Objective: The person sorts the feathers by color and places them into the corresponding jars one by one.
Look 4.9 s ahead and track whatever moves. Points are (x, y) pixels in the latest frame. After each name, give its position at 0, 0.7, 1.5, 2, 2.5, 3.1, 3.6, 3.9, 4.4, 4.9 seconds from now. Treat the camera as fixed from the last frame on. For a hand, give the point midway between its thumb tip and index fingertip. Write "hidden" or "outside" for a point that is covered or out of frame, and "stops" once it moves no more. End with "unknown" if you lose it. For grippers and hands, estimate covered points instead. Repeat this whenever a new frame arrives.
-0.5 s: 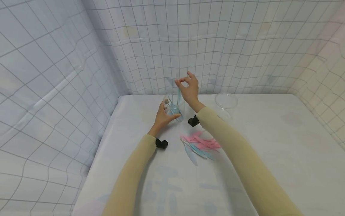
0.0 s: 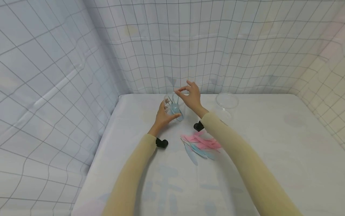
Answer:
light blue feather: (206, 154) (206, 154) (206, 154) (206, 154) (208, 151) (208, 148) (205, 137) (200, 126) (190, 108) (184, 95)
right hand: (172, 92) (182, 111) (192, 143) (191, 146) (191, 146) (191, 140) (189, 127) (186, 115) (181, 97) (176, 83)

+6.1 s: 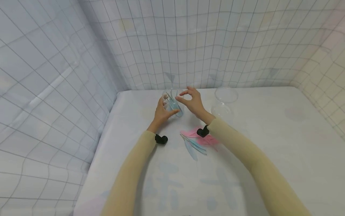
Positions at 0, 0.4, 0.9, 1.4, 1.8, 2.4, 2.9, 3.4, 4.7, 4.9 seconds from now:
light blue feather: (198, 146) (198, 146) (198, 146) (198, 146) (200, 147) (200, 145) (196, 135) (191, 121) (176, 92) (175, 104)
right hand: (173, 98) (178, 118) (183, 137) (184, 141) (185, 142) (185, 138) (183, 127) (182, 111) (169, 81) (170, 85)

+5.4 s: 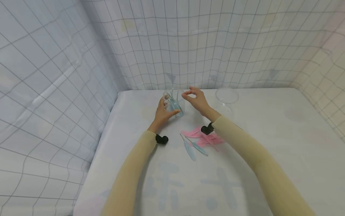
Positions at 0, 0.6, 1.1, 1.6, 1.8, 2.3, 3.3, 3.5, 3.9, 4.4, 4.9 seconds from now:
light blue feather: (200, 149) (200, 149) (200, 149) (200, 149) (201, 145) (201, 146) (192, 121) (190, 112) (184, 94) (181, 94) (176, 107)
right hand: (177, 96) (183, 125) (185, 137) (185, 141) (186, 142) (186, 142) (182, 110) (180, 100) (180, 83) (177, 81) (177, 89)

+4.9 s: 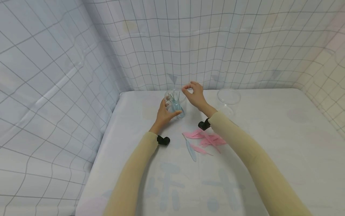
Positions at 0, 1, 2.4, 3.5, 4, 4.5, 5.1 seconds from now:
light blue feather: (191, 151) (191, 151) (194, 146) (192, 129) (186, 110) (182, 93) (183, 98)
right hand: (178, 90) (179, 125) (180, 142) (180, 117) (177, 95) (177, 79) (177, 85)

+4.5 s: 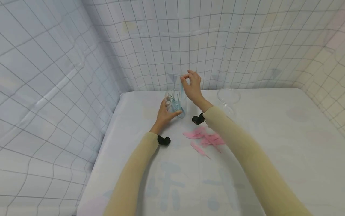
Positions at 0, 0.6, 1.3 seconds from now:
right hand: (177, 79) (177, 85) (176, 88)

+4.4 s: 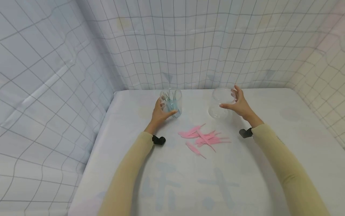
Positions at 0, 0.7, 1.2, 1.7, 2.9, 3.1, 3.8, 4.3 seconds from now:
pink feather: (204, 139) (204, 139) (204, 139) (204, 139) (204, 139) (208, 141) (206, 138) (210, 104)
left hand: (163, 103) (163, 103) (164, 103) (161, 101) (210, 149) (208, 149) (212, 137) (214, 94)
right hand: (223, 95) (217, 102) stops

